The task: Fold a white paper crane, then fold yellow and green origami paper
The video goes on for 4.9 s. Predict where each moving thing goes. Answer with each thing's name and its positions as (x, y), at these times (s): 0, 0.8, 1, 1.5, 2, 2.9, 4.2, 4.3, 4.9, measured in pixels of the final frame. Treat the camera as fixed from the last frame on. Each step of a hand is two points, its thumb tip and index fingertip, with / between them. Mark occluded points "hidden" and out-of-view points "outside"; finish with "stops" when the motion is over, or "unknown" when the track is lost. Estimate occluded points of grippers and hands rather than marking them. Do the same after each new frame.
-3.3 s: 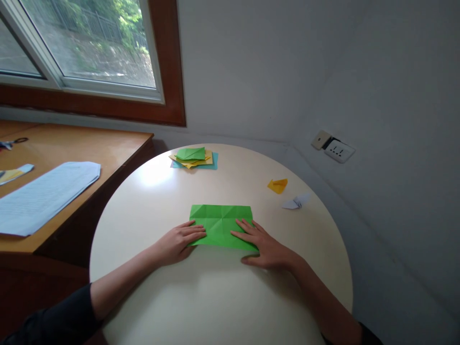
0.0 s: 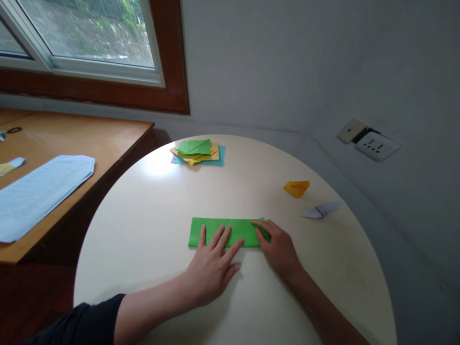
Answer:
right hand: (259, 229)/(250, 224) (258, 228)/(251, 221) (261, 227)/(258, 215) (244, 256)/(238, 238) (258, 258)/(253, 240) (258, 259)/(253, 240) (252, 260)/(248, 241) (259, 260)/(255, 241) (267, 256)/(265, 236)

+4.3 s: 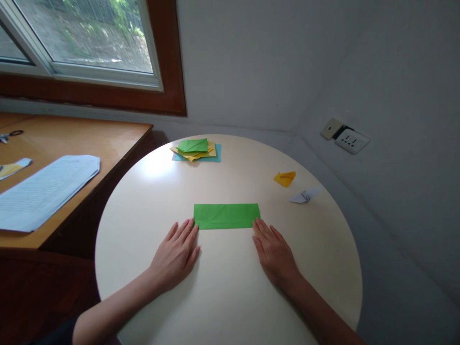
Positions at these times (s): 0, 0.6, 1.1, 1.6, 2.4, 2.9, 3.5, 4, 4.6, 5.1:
green origami paper sheet: (227, 217) (229, 216) (230, 217) (232, 221) (240, 212) (239, 208) (235, 209) (235, 206) (241, 197) (241, 196)
left hand: (199, 247)/(199, 227) (196, 247)/(201, 225) (195, 248)/(202, 227) (194, 248)/(204, 231) (194, 255)/(209, 237) (241, 255)/(245, 234) (225, 242)/(229, 235) (225, 238)/(228, 235) (227, 242)/(232, 227) (224, 236)/(235, 224)
right hand: (254, 237)/(250, 223) (260, 234)/(258, 218) (264, 233)/(262, 218) (261, 236)/(269, 217) (253, 243)/(244, 241) (246, 242)/(239, 233) (256, 242)/(249, 227) (251, 238)/(244, 237) (238, 224)/(241, 229) (238, 216)/(240, 222)

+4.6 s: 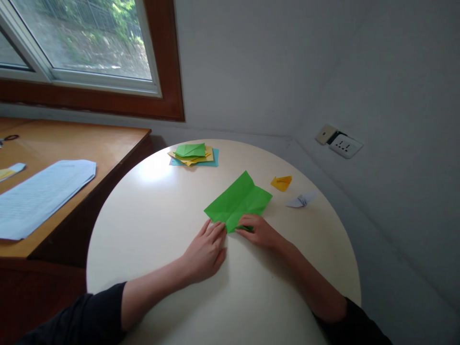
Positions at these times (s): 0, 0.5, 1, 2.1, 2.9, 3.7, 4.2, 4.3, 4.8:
right hand: (236, 229)/(238, 235) (235, 221)/(238, 227) (235, 219)/(238, 223) (234, 218)/(236, 222) (236, 218)/(235, 212) (236, 217)/(235, 220) (237, 217)/(236, 219) unknown

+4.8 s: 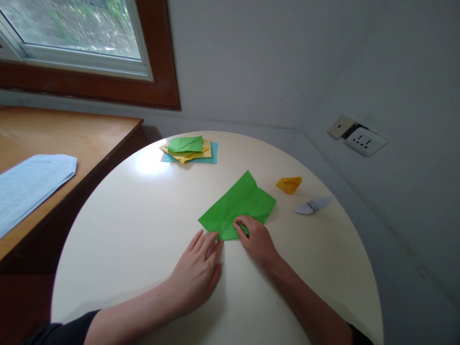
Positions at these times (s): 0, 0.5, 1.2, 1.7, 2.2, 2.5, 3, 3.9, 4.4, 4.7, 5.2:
green origami paper sheet: (238, 208) (238, 208) (239, 208) (238, 207) (238, 208) (234, 209) (229, 213) (225, 210) stops
left hand: (216, 262)/(224, 244) (218, 261)/(222, 244) (230, 270)/(238, 247) (236, 266)/(238, 251) (235, 265)/(236, 257) (234, 268)/(235, 258) (211, 252)/(228, 228) (226, 237)/(224, 242) (228, 234)/(221, 238) stops
right hand: (236, 224)/(234, 227) (236, 225)/(234, 227) (237, 224)/(234, 226) (236, 225)/(233, 227) (248, 231)/(246, 216) (266, 235)/(256, 218) (244, 236)/(237, 233) (251, 240)/(240, 242) (239, 241)/(242, 246) stops

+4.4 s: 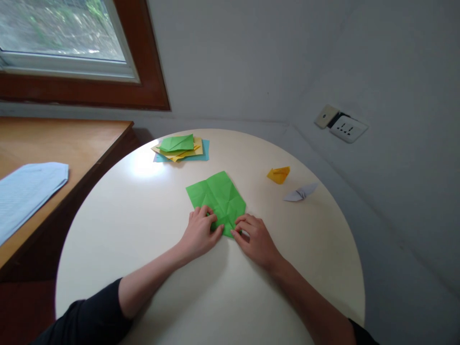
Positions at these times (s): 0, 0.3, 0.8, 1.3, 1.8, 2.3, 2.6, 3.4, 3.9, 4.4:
left hand: (222, 225)/(216, 230) (222, 225)/(216, 229) (221, 225)/(216, 227) (220, 225)/(217, 222) (214, 221)/(213, 218) (224, 256)/(229, 241) (232, 259)/(229, 238) (234, 260)/(232, 238) (221, 240)/(223, 224) (222, 240)/(224, 225)
right hand: (233, 231)/(236, 235) (233, 230)/(236, 235) (233, 230)/(236, 235) (234, 230)/(237, 235) (234, 230)/(236, 235) (234, 230)/(236, 235) (233, 230)/(236, 235) (236, 235)/(233, 229) (249, 229)/(231, 219) (244, 228)/(229, 216)

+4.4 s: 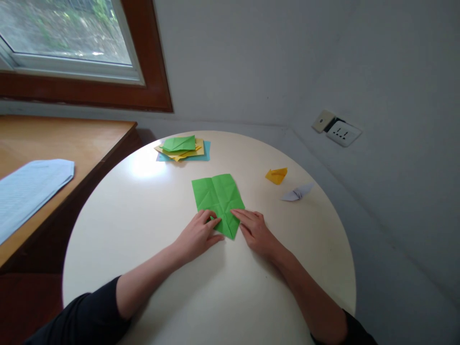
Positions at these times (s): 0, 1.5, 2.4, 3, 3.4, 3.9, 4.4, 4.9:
left hand: (221, 236)/(223, 222) (206, 227)/(211, 227) (207, 222)/(205, 230) (208, 220)/(208, 221) (207, 223)/(208, 225) (205, 226)/(210, 227) (207, 224)/(207, 228) (206, 223)/(213, 219)
right hand: (243, 225)/(229, 213) (237, 227)/(225, 223) (236, 222)/(231, 211) (235, 222)/(230, 214) (238, 226)/(231, 217) (240, 229)/(232, 228) (238, 222)/(235, 211) (239, 221)/(232, 218)

